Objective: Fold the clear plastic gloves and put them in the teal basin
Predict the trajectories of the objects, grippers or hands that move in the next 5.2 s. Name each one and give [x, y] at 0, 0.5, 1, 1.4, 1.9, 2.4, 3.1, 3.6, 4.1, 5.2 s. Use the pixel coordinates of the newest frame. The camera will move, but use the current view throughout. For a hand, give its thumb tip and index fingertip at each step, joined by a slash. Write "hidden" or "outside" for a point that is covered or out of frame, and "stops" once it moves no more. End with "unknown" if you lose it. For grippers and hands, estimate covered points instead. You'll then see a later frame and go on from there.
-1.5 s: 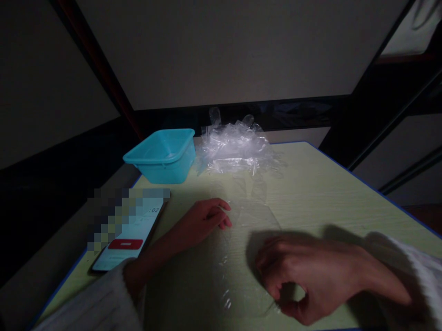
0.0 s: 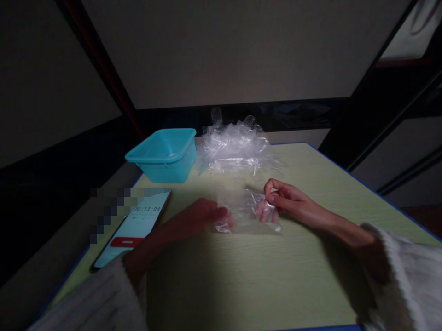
clear plastic glove: [247, 211] [248, 207] [245, 206] [244, 205] [243, 205] [243, 208] [244, 202] stops
left hand: [231, 212]/[232, 230] [230, 207]/[231, 224] [230, 205]/[232, 216] [230, 204]/[232, 216] [236, 201]/[234, 215] [232, 200]/[232, 212] [225, 202]/[221, 192] [223, 212]/[218, 188] [219, 217]/[211, 181] [219, 210]/[215, 185]
right hand: [263, 196]/[269, 199] [274, 215]/[270, 212] [272, 218]/[279, 224] [271, 211]/[277, 218] [268, 206]/[276, 212] [263, 203]/[273, 210] [265, 200]/[265, 197] [265, 200]/[264, 191] [265, 202]/[264, 190] [265, 198]/[264, 187]

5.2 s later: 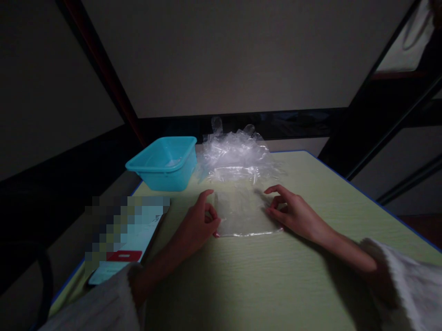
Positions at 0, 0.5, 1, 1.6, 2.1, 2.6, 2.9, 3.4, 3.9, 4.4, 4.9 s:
left hand: [219, 221]/[216, 195] [214, 221]/[215, 194] [235, 233]/[239, 212] [233, 227]/[231, 205] [216, 209]/[212, 189] [216, 212]/[212, 187] [215, 210]/[212, 187] [216, 202]/[216, 193] [216, 201]/[218, 196] [218, 200]/[220, 184] [219, 205]/[226, 194]
right hand: [265, 209]/[264, 197] [268, 208]/[263, 197] [249, 236]/[238, 211] [249, 233]/[243, 205] [252, 222]/[247, 200] [252, 222]/[247, 201] stops

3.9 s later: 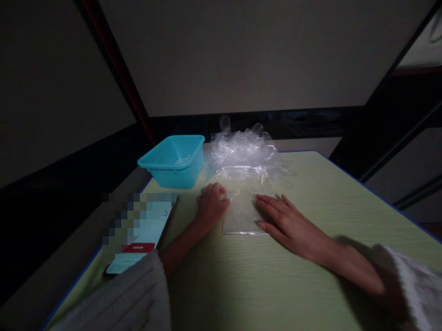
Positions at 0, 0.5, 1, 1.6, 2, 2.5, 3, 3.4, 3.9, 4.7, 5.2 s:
left hand: [223, 200]/[225, 195] [224, 199]/[227, 183] [226, 203]/[233, 193] [256, 248]/[260, 233] [271, 272]/[273, 250] [249, 230]/[257, 215] [245, 228]/[248, 203] [249, 230]/[249, 204] [255, 231]/[250, 204] [249, 222]/[245, 200] [254, 225]/[249, 203]

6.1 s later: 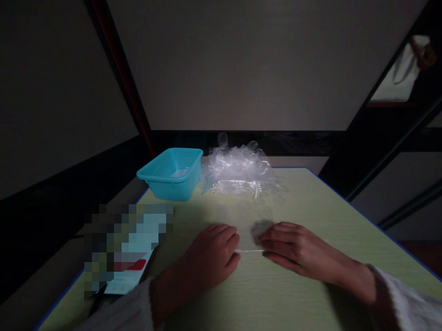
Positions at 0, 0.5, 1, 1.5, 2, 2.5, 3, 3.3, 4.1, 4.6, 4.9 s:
clear plastic glove: [247, 228] [248, 227] [248, 224] [248, 222] [256, 228] [263, 243] [264, 256] [250, 250] [256, 247] stops
left hand: [236, 255]/[238, 249] [236, 253]/[238, 246] [233, 249]/[236, 244] [228, 228]/[232, 234] [229, 220]/[229, 232] [235, 227]/[234, 238] [232, 221]/[226, 231] [228, 221]/[224, 229] [225, 231]/[223, 211] [222, 223]/[226, 205] [226, 226]/[232, 211]
right hand: [266, 257]/[257, 250] [272, 247]/[260, 251] [269, 236]/[263, 241] [273, 227]/[268, 231] [283, 217]/[282, 224] [293, 217]/[293, 224] [279, 213]/[283, 222] [263, 215]/[269, 222] [268, 212]/[274, 218] [278, 218]/[266, 215] [281, 221]/[266, 213]

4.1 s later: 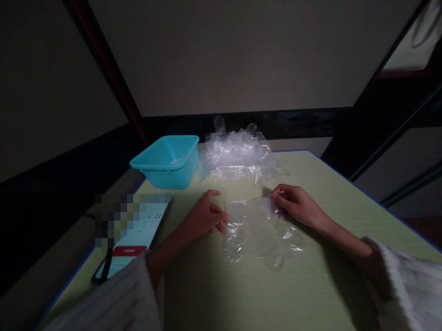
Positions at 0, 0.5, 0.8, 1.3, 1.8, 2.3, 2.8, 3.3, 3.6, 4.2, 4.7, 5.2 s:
clear plastic glove: [257, 230] [257, 229] [256, 229] [253, 225] [251, 226] [251, 229] [248, 227] [247, 235] stops
left hand: [225, 216]/[223, 197] [221, 208]/[225, 191] [226, 212]/[232, 197] [225, 208]/[227, 190] [226, 206]/[232, 196] [229, 209]/[234, 199] [216, 200]/[220, 191] [215, 206]/[222, 196] [219, 210]/[227, 204] [221, 211]/[227, 211] [221, 212]/[226, 211] [220, 212]/[225, 215]
right hand: [269, 196]/[274, 201] [279, 201]/[267, 198] [281, 204]/[266, 197] [282, 206]/[267, 200] [286, 209]/[262, 207] [287, 211]/[262, 211] [273, 212]/[253, 205] [263, 222]/[249, 207] [261, 218]/[252, 195] [260, 226]/[252, 194] [270, 242]/[251, 199] [273, 252]/[253, 202]

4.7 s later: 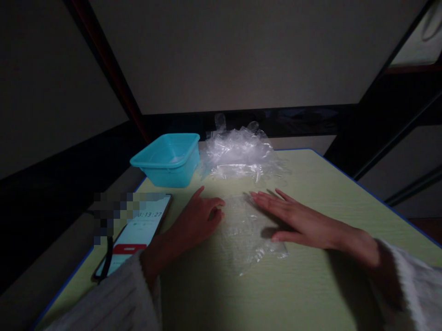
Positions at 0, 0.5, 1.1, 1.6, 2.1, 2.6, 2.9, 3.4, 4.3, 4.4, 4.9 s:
left hand: [221, 210]/[226, 210] [220, 210]/[225, 214] [220, 211]/[225, 210] [221, 211]/[226, 212] [221, 209]/[227, 210] [218, 208]/[221, 193] [219, 209]/[224, 196] [226, 212]/[234, 202] [239, 231]/[252, 230] [239, 232]/[251, 232] [250, 242]/[263, 240]
right hand: [270, 242]/[252, 198] [273, 252]/[254, 201] [266, 256]/[248, 204] [268, 263]/[247, 207] [267, 208]/[256, 190] [266, 208]/[258, 190] [265, 210]/[257, 191] [285, 248]/[284, 251] [300, 247]/[297, 260] [303, 248]/[300, 263] [295, 247]/[296, 258]

